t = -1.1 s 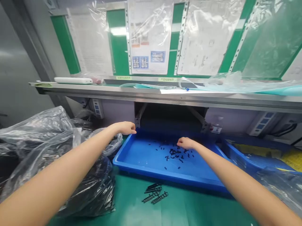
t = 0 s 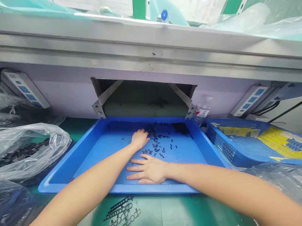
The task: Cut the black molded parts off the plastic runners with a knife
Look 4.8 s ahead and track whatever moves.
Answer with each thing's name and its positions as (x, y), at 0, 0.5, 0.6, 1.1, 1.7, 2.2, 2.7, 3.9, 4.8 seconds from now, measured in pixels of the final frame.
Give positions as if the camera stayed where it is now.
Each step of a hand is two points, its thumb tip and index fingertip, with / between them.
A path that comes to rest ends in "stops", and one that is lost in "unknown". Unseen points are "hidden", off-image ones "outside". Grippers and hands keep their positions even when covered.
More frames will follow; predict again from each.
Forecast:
black plastic runner with molded parts: hidden (142, 122) (142, 123) (145, 126) (138, 128) (134, 135) (144, 148) stops
black plastic runner with molded parts: (159, 102) (159, 102) (159, 102) (159, 102) (159, 102) (159, 102) (159, 102) (151, 136) (162, 154)
small black plastic offcuts: (156, 144) (177, 129) (176, 127) (179, 131) (182, 126) (183, 131) stops
left hand: (149, 138)/(147, 135) (136, 124)/(139, 125) (137, 125)/(139, 126) (138, 126)/(141, 128) (133, 128)/(133, 130) (130, 134)/(129, 134) (144, 115)/(149, 121) (148, 137)/(147, 135) (95, 139)/(96, 137)
right hand: (138, 183)/(127, 178) (167, 136)/(167, 130) (168, 133)/(168, 127) (116, 150)/(115, 145) (172, 128)/(172, 123) (159, 140)/(157, 135) (166, 111)/(160, 113) (151, 131)/(151, 133) (152, 133)/(152, 133)

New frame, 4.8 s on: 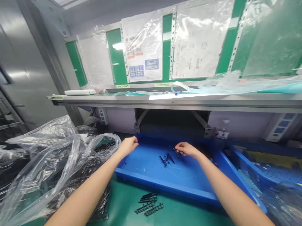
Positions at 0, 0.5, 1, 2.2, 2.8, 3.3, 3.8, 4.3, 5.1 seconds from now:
black plastic runner with molded parts: (167, 159) (167, 159) (167, 159) (167, 159) (175, 150) (175, 149) (174, 146) (174, 145) (186, 146)
black plastic runner with molded parts: (178, 151) (180, 148) (178, 145) (186, 143) hidden hidden hidden hidden hidden
left hand: (139, 144)/(139, 143) (177, 142)/(177, 145) (173, 140)/(173, 143) (166, 157)/(165, 155) (174, 148)/(171, 150) (171, 144)/(171, 146) unknown
right hand: (174, 146)/(173, 147) (178, 145)/(177, 149) (178, 145)/(178, 148) (185, 139)/(183, 140) (176, 146)/(174, 148) (176, 147)/(175, 151) (177, 144)/(176, 147) (176, 144)/(174, 147) (180, 146)/(179, 146)

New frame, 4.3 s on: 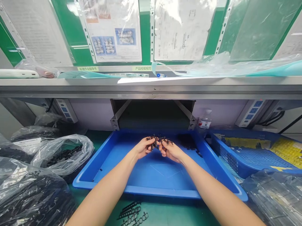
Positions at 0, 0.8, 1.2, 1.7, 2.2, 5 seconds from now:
black plastic runner with molded parts: (158, 141) (171, 141) (172, 143) (167, 140) (157, 153) hidden
bunch of black molded strips: hidden (142, 174) (135, 211) (131, 216) stops
left hand: (156, 138)/(156, 142) (146, 184)/(147, 181) outside/(132, 212) (137, 118)/(135, 114) (157, 111)/(155, 109) unknown
right hand: (160, 140)/(158, 144) (165, 140)/(164, 141) (165, 142)/(165, 143) (160, 143)/(160, 143) (154, 158)/(155, 159) outside

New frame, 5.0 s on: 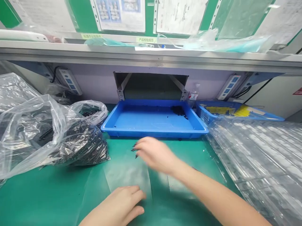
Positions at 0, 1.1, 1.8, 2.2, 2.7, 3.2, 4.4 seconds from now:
white-handled knife: hidden hidden (201, 175) (190, 190) (168, 197) (164, 195) (164, 190)
bunch of black molded strips: (142, 145) (142, 145) (146, 151) (158, 185) (159, 192) (158, 193) (158, 190)
right hand: (139, 154)/(136, 152) (107, 112)/(102, 104) (201, 177)/(202, 174) (191, 191)/(182, 183) (170, 198)/(160, 186) (167, 195)/(159, 186) (166, 191)/(159, 181)

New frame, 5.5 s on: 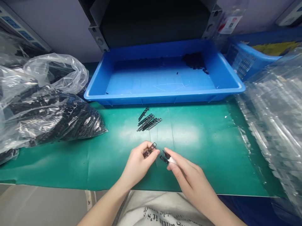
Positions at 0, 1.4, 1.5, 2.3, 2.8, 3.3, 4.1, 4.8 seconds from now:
white-handled knife: (172, 161) (170, 166) (169, 167) (168, 166) (177, 157) (180, 157) (172, 164) (169, 164)
bunch of black molded strips: (150, 150) (154, 164) (154, 164) (154, 163) (148, 137) (144, 133) (150, 158) (152, 158)
left hand: (156, 149)/(153, 154) (163, 165)/(161, 165) (163, 165)/(160, 166) (162, 162)/(158, 168) (152, 138)/(152, 139) (153, 130)/(152, 134) (160, 160)/(159, 157) (160, 160)/(160, 156)
right hand: (175, 162)/(164, 150) (171, 167)/(159, 156) (171, 168)/(158, 156) (170, 169)/(159, 156) (179, 159)/(169, 149) (180, 158)/(170, 147) (173, 164)/(162, 152) (170, 166)/(159, 153)

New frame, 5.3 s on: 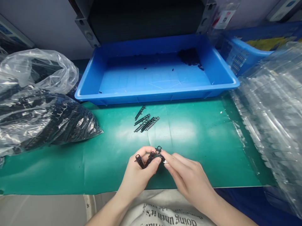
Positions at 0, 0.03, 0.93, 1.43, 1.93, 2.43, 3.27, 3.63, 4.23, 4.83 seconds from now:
white-handled knife: (166, 162) (166, 162) (179, 155) (181, 158) (183, 158) (169, 158) (167, 156) (179, 154) (188, 155) (172, 157)
bunch of black molded strips: (150, 158) (150, 158) (147, 122) (144, 123) (153, 155) (148, 153) (149, 151) (147, 124) (154, 152) (152, 151)
left hand: (158, 156)/(155, 155) (158, 156)/(155, 155) (149, 125)/(146, 124) (147, 126)/(145, 126) (163, 158)/(162, 153) (159, 155)/(157, 149) (157, 149)/(155, 150) (152, 127)/(149, 121) (168, 156)/(164, 157) (162, 153)/(161, 155)
right hand: (169, 163)/(159, 152) (169, 163)/(158, 152) (180, 155)/(169, 143) (175, 156)/(167, 144) (168, 149)/(167, 154) (170, 160)/(160, 148) (169, 157)/(159, 145) (175, 152)/(167, 141) (174, 148)/(178, 163) (172, 158)/(161, 148)

